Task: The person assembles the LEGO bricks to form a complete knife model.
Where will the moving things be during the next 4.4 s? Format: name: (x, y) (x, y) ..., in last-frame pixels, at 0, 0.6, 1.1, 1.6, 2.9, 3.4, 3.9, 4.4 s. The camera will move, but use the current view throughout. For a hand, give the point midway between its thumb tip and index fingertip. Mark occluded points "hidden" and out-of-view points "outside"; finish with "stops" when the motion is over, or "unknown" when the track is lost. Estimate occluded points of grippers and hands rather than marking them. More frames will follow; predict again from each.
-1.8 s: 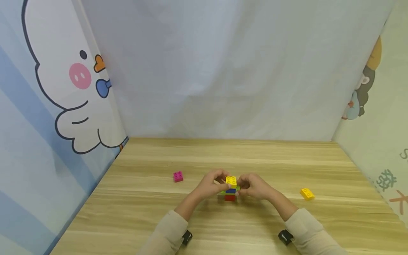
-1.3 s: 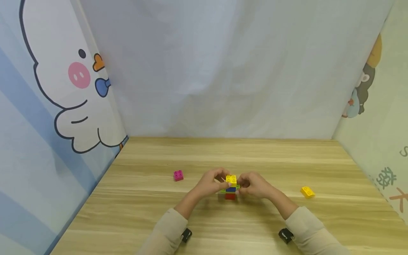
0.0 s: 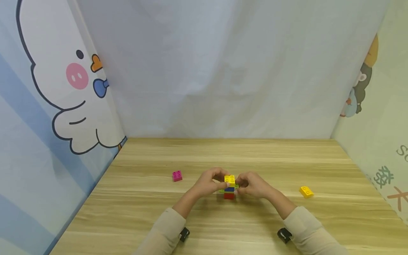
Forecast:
left hand: (226, 177) (227, 177) (227, 178) (226, 178) (226, 178) (221, 178) (215, 180) (206, 178)

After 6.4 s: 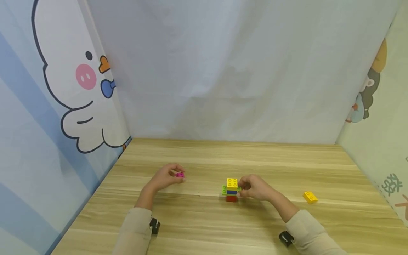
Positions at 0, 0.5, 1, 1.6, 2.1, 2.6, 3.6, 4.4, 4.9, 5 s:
pink LEGO brick: (180, 175) (181, 176) (181, 177) (181, 178) (178, 177) (179, 177) (185, 176) (194, 173) (201, 173) (204, 172)
left hand: (183, 173) (180, 171) (178, 173) (179, 176) (177, 175) (178, 175) (184, 173) (191, 172) (199, 170) (201, 171)

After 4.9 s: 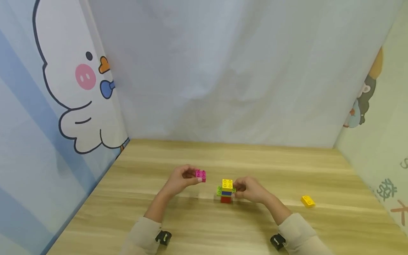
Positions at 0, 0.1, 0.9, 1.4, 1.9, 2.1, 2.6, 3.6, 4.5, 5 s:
pink LEGO brick: (200, 176) (203, 175) (212, 176) (217, 176) (221, 177) (223, 177) (226, 178) stops
left hand: (198, 173) (200, 173) (209, 174) (214, 173) (218, 173) (219, 173) (222, 173) (223, 176) stops

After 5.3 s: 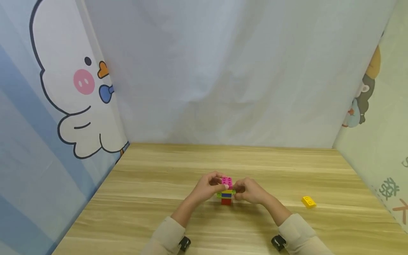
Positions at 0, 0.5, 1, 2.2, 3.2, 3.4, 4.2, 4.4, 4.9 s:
left hand: (223, 180) (224, 180) (223, 180) (219, 185) (219, 188) stops
right hand: (227, 190) (229, 191) (229, 191) (229, 191) (230, 192) (230, 192) (241, 191) (244, 192) (253, 191)

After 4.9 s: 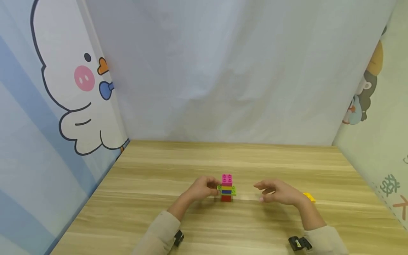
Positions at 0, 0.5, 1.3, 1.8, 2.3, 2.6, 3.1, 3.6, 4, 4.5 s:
right hand: (252, 188) (260, 186) (273, 184) (283, 181) (292, 181) (296, 181) (300, 184) (299, 193) (300, 194) (303, 189)

